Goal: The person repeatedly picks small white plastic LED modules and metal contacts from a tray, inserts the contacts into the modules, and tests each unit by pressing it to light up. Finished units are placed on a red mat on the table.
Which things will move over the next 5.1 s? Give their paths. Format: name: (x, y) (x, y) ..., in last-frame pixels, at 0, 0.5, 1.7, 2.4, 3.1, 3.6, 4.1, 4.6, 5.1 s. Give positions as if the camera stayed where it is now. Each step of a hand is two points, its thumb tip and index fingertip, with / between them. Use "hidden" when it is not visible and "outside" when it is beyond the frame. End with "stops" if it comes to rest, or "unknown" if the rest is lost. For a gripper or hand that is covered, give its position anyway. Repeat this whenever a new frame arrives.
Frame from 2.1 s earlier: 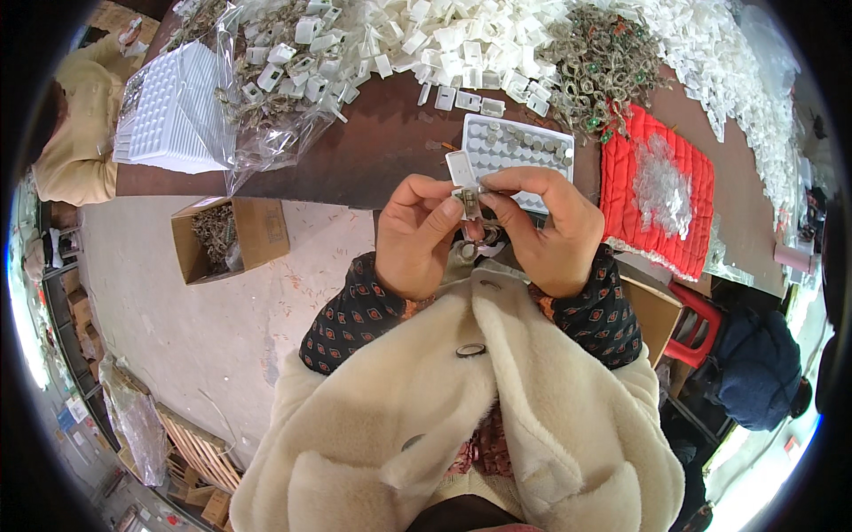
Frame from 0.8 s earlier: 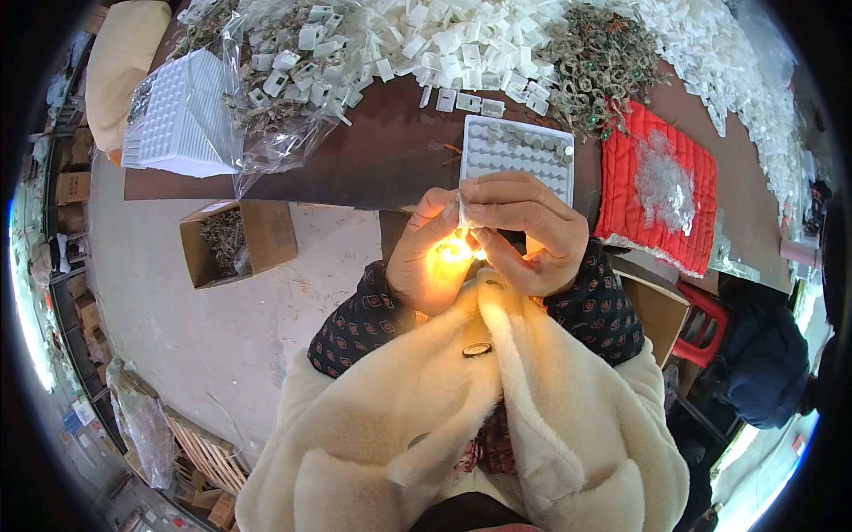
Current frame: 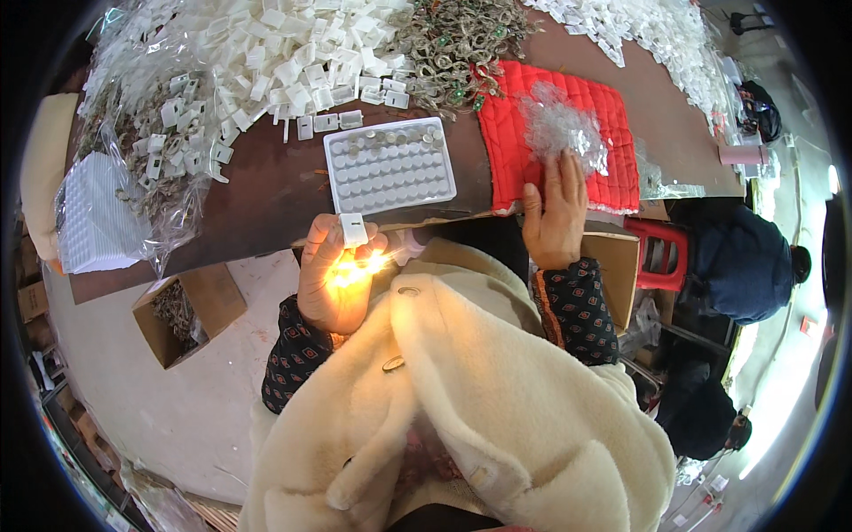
white battery case with LED string: (353, 230) (363, 233) (366, 238) (370, 239) (376, 241) (389, 242) (380, 242) (373, 257) (324, 231)
left hand: (336, 227)/(333, 237) (341, 232)/(343, 239) (343, 236)/(344, 243) (351, 234)/(355, 232) (352, 235)/(361, 230) (371, 243)/(369, 229) (364, 242)/(362, 233) (353, 250)/(355, 236) (301, 225)/(321, 209)
right hand: (529, 185)/(550, 154) (512, 176)/(536, 136) (528, 190)/(523, 175) (523, 180)/(521, 170) (527, 178)/(526, 168) (417, 235)/(411, 220) (404, 233)/(400, 219) (386, 252)/(386, 237) (382, 110)/(368, 110)

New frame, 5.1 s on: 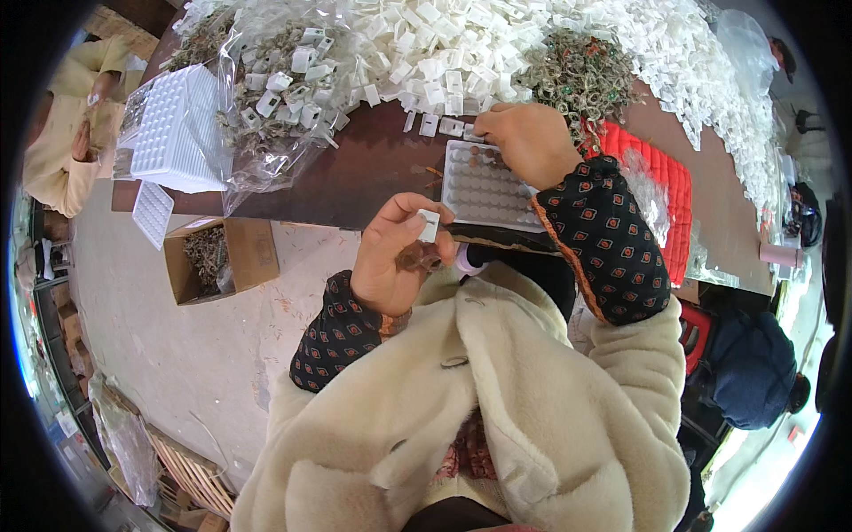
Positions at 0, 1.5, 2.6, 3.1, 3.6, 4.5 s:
white battery case with LED string: (427, 226) hidden (402, 242) (399, 241) (398, 247) hidden
white hinged battery case: (462, 130) (416, 207) (424, 219) (417, 208) (422, 206) (435, 205)
coiled LED wire with green circuit board: hidden (483, 261) (474, 265) (456, 255) (456, 262) (445, 264)
left hand: (409, 213)/(430, 205) (413, 225)/(444, 197) (441, 251)/(427, 222) (430, 240)/(408, 219) (426, 233)/(406, 218) (429, 233)/(419, 219)
right hand: (498, 133)/(484, 129) (510, 254)/(506, 246) (464, 239)/(457, 226) (448, 252)/(443, 231) (456, 238)/(459, 220) (462, 255)/(451, 227)

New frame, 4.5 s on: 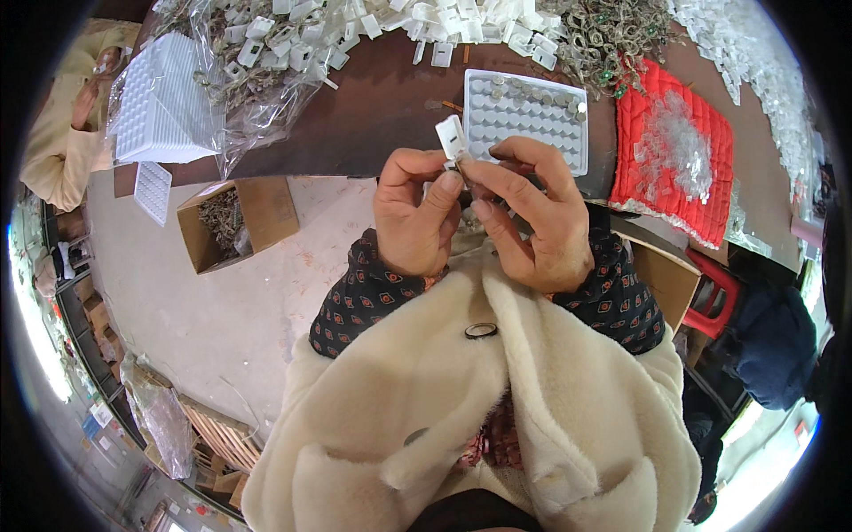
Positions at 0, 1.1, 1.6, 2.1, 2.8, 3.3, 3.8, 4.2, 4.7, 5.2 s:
white hinged battery case: (454, 144) (458, 136) (466, 137) (457, 133) (450, 133) (465, 146) (466, 167) (458, 164) (474, 180) (499, 185)
coiled LED wire with green circuit board: (469, 213) (480, 206) (481, 212) (478, 207) (467, 214) (468, 226) (473, 227) (467, 226) (474, 233) (493, 238)
left hand: (450, 177)/(437, 161) (441, 156)/(437, 141) (452, 170)/(447, 145) (440, 154)/(440, 139) (434, 159)/(438, 146) (441, 163)/(451, 156) (439, 160)/(460, 153) (427, 163)/(450, 153) (449, 165)/(467, 177) (475, 171)/(488, 162)
right hand: (489, 202)/(474, 169) (519, 97)/(519, 86) (494, 154)/(487, 140) (512, 121)/(500, 96) (479, 147)/(473, 134) (489, 155)/(482, 128) (487, 185)/(477, 166) (484, 180)/(468, 162) (612, 190)/(616, 172) (634, 182)/(634, 165)

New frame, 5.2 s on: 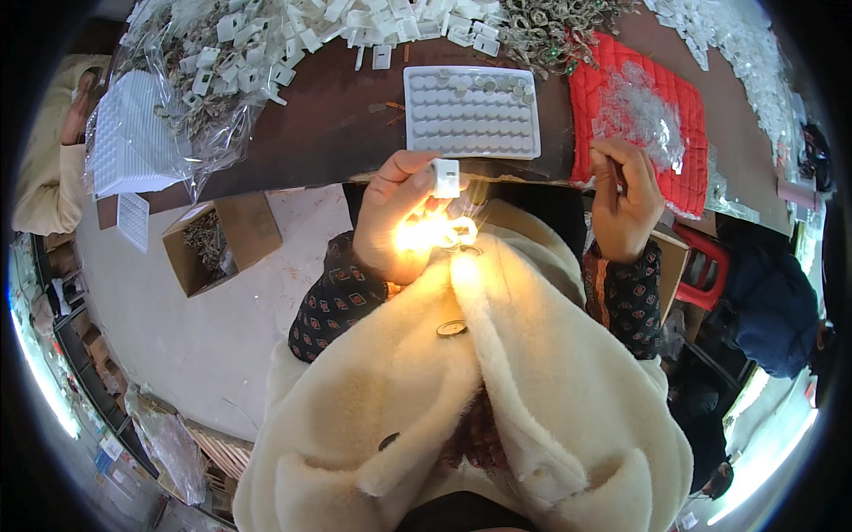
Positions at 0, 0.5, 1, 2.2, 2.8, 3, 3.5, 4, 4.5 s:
white hinged battery case: (446, 178) (452, 182) (452, 186) (447, 193) (443, 197) (453, 199) (438, 179) (432, 180) (429, 177)
left hand: (419, 167)/(434, 157) (434, 180)/(437, 163) (430, 183)/(438, 168) (428, 185)/(431, 171) (431, 196)/(428, 179) (443, 202)/(439, 186) (417, 177)/(420, 170) (407, 175)/(412, 167) (402, 172)/(406, 177)
right hand: (594, 158)/(591, 141) (488, 190)/(465, 161) (479, 182)/(466, 165) (476, 192)/(466, 183) (467, 197)/(469, 183) (461, 206)/(464, 169) (452, 195)/(457, 167) (450, 198)/(454, 172) (454, 188)/(446, 180)

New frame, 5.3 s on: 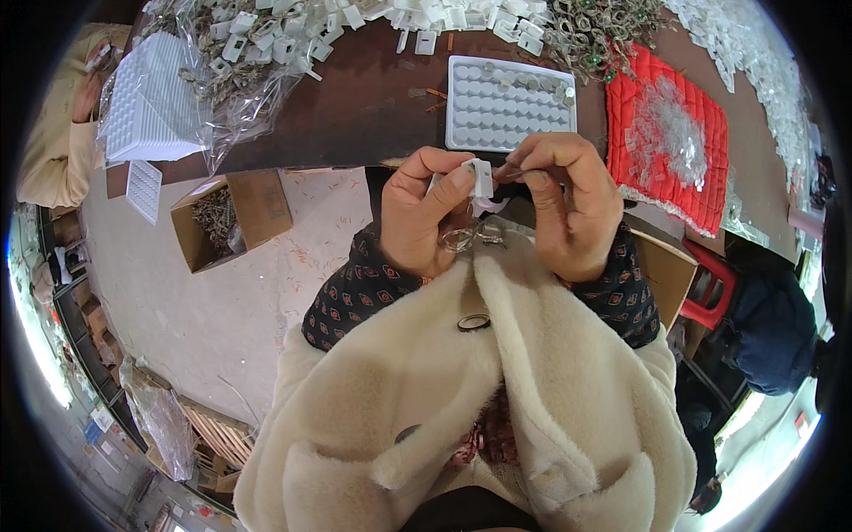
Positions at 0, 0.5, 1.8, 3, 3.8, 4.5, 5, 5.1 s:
white hinged battery case: (479, 178) (464, 163) (493, 180) (471, 171) (468, 167) (470, 186) (481, 198) (487, 207)
coiled LED wire with green circuit board: (473, 237) (468, 226) (484, 239) (470, 233) (472, 231) (469, 243) (466, 252) (462, 252)
left hand: (459, 170)/(462, 164) (436, 156)/(450, 149) (474, 191)/(472, 176) (446, 164)/(467, 148) (434, 163)/(461, 146) (446, 185)/(460, 160) (459, 190)/(481, 173) (469, 195)/(494, 174)
right hand: (526, 168)/(525, 163) (519, 179)/(498, 159) (521, 155)/(513, 141) (498, 187)/(489, 166) (493, 186)/(488, 160) (515, 179)/(498, 163) (524, 200)/(503, 188) (522, 211)/(500, 203)

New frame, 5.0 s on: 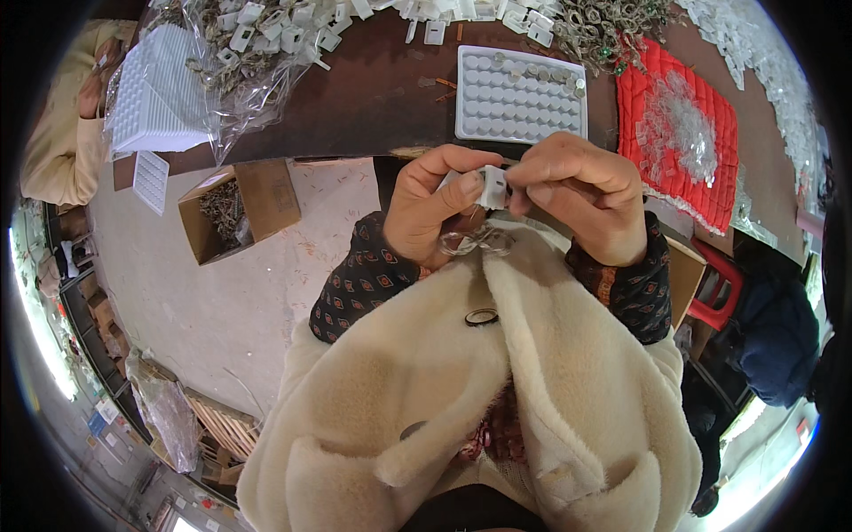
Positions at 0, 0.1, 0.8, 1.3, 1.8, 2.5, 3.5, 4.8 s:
white hinged battery case: (491, 188) (498, 197) (494, 195) (488, 177) (489, 182) (489, 189) (458, 183) hidden
coiled LED wire with green circuit board: (475, 242) (471, 242) (464, 238) (481, 224) (482, 226) (486, 232) (478, 219) (466, 218)
white hinged battery case: hidden hidden hidden hidden hidden hidden (531, 37) (472, 125)
left hand: (470, 179)/(491, 163) (480, 184)/(504, 163) (469, 184)/(499, 161) (472, 178)/(472, 159) (473, 187)/(470, 166) (478, 192)/(473, 174) (457, 133)/(477, 132) (458, 143)/(474, 126)
right hand: (536, 190)/(514, 177) (533, 202)/(511, 192) (533, 173)/(525, 157) (515, 174)/(512, 163) (514, 177)/(511, 168) (514, 182)/(513, 172) (562, 57)/(543, 48) (646, 19)/(649, 2)

